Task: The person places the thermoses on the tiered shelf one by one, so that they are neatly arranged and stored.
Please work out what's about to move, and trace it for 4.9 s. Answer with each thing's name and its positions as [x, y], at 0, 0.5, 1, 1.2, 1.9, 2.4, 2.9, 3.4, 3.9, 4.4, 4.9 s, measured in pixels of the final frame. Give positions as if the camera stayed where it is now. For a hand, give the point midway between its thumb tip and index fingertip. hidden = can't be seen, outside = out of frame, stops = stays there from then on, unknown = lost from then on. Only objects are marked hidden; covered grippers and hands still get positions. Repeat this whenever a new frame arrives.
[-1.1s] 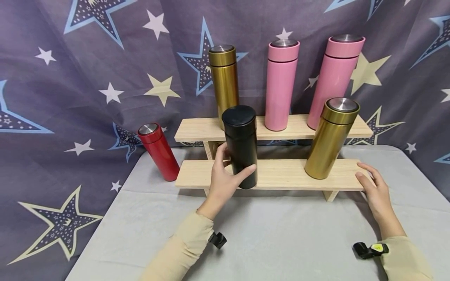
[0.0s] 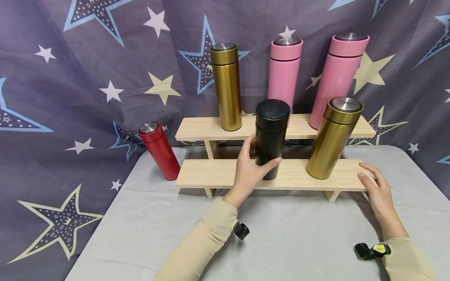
black thermos: [270, 140] [281, 138] [286, 138] stops
left hand: [265, 145] [275, 145] [280, 144] [282, 145] [282, 143] [282, 143] [275, 147] [251, 156] [218, 159] [190, 160] [168, 162]

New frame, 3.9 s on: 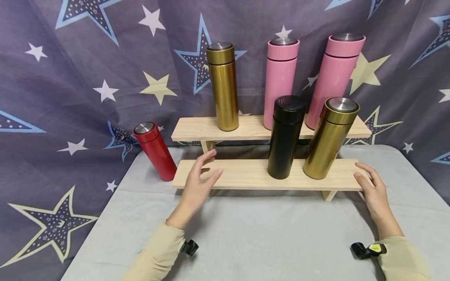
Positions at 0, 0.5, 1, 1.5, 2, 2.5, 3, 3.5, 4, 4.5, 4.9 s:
red thermos: [156, 151] [156, 151] [156, 151] [156, 151] [156, 151] [155, 151] [155, 152] [152, 154] [141, 155] [139, 153] [145, 151]
left hand: [215, 159] [186, 161] [164, 162] [151, 161] [151, 157] [155, 155] [156, 155] [152, 158] [142, 159] [142, 158] [148, 158]

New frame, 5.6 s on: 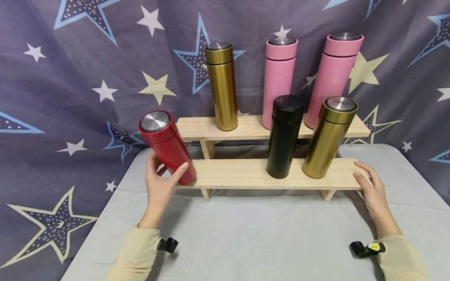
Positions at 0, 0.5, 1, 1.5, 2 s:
red thermos: [169, 148] [191, 146] [210, 142] [225, 142] [231, 143]
left hand: [172, 155] [191, 153] [209, 149] [223, 149] [228, 149]

